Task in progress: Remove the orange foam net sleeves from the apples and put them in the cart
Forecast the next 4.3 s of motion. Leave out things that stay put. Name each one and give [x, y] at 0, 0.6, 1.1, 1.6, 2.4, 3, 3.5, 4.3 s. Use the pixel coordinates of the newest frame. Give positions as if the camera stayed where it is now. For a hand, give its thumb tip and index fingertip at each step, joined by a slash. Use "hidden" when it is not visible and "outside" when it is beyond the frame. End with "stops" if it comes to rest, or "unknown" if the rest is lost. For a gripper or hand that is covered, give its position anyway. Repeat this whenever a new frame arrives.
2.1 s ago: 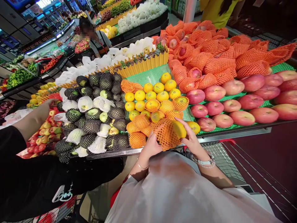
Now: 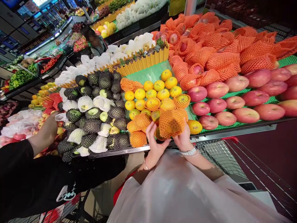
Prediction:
orange foam net sleeve: [172, 123] [158, 129] [151, 125] [157, 129] [168, 116] [170, 118] hidden hidden
yellow-orange citrus fruit: [172, 124] [158, 130] [151, 127] [157, 130] [168, 116] [168, 118] hidden hidden
orange foam net sleeve: hidden hidden hidden hidden hidden [129, 82] [148, 124] [153, 139]
left hand: [168, 138]/[159, 126] [148, 133]/[156, 123] unknown

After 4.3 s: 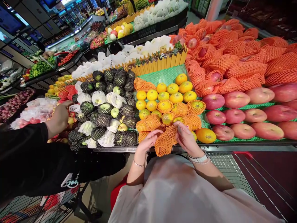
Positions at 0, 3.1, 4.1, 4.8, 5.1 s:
orange foam net sleeve: [166, 140] [178, 130] [160, 130] [159, 131] [153, 130]
yellow-orange citrus fruit: [141, 105] [139, 100] [153, 130] [158, 131] [155, 129]
left hand: [158, 135]/[162, 132] [134, 97]/[137, 96] [154, 131]/[153, 125] [151, 131]/[153, 126] [144, 128]/[153, 125]
right hand: [176, 127]/[172, 128] [176, 135]/[171, 134] unknown

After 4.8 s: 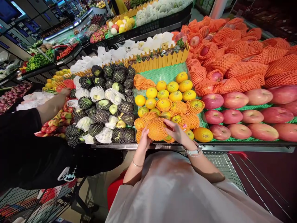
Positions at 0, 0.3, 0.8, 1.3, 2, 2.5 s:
orange foam net sleeve: [157, 129] [151, 127] [156, 128] [184, 111] [171, 106] [174, 104]
yellow-orange citrus fruit: [155, 129] [153, 127] [158, 127] [186, 110] [171, 106] [174, 104]
left hand: [148, 128]/[150, 124] [142, 125]/[150, 123] [143, 126]/[150, 123] [155, 129]/[155, 121] [137, 95]/[139, 91] [140, 76]/[142, 77]
right hand: [162, 128]/[157, 123] [162, 135]/[160, 135] [156, 139]/[170, 118] [175, 118]/[189, 102] [177, 113]/[178, 98] [201, 122]/[199, 114]

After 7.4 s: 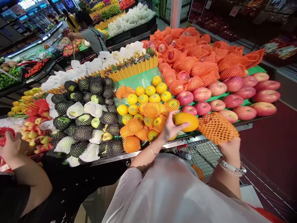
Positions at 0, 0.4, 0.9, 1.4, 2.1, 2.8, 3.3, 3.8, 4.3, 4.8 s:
orange foam net sleeve: [183, 132] [188, 133] [175, 132] [167, 131] [154, 126] [163, 125] [158, 124] [180, 127] [182, 130] [183, 130]
yellow-orange citrus fruit: [186, 121] [170, 124] [160, 127] [159, 130] [154, 126] [163, 125] [159, 124] [180, 127] [182, 129] [183, 129]
left hand: [189, 123]/[181, 112] [166, 119]/[165, 116] [159, 125]/[158, 118] [162, 129]/[160, 122] [145, 120]/[157, 119] [147, 122]/[159, 118] [147, 122]/[158, 117] [172, 128]/[173, 123] [121, 125]/[120, 119] [116, 100]/[117, 97]

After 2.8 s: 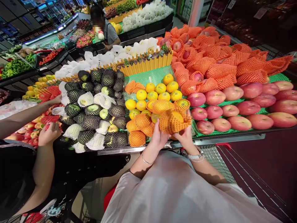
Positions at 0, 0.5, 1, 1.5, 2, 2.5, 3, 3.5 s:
orange foam net sleeve: [173, 121] [168, 120] [192, 125] [191, 130] stops
yellow-orange citrus fruit: [173, 121] [169, 120] [192, 125] [191, 129] stops
orange foam net sleeve: hidden hidden hidden hidden [130, 87] [129, 84] [150, 106] [151, 117]
left hand: [157, 117]/[168, 115] [156, 117]/[168, 114] [182, 125]/[182, 121] [132, 116]/[131, 111] [126, 93]/[127, 91] [126, 87]/[127, 87] [147, 117]/[151, 113] [152, 132]/[157, 129]

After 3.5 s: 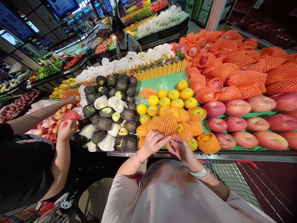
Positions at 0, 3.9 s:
orange foam net sleeve: [165, 125] [172, 142]
yellow-orange citrus fruit: [142, 109] [159, 138]
left hand: [164, 140]/[171, 137] [164, 143]/[160, 131]
right hand: [170, 139]/[171, 141] [169, 149]/[163, 148]

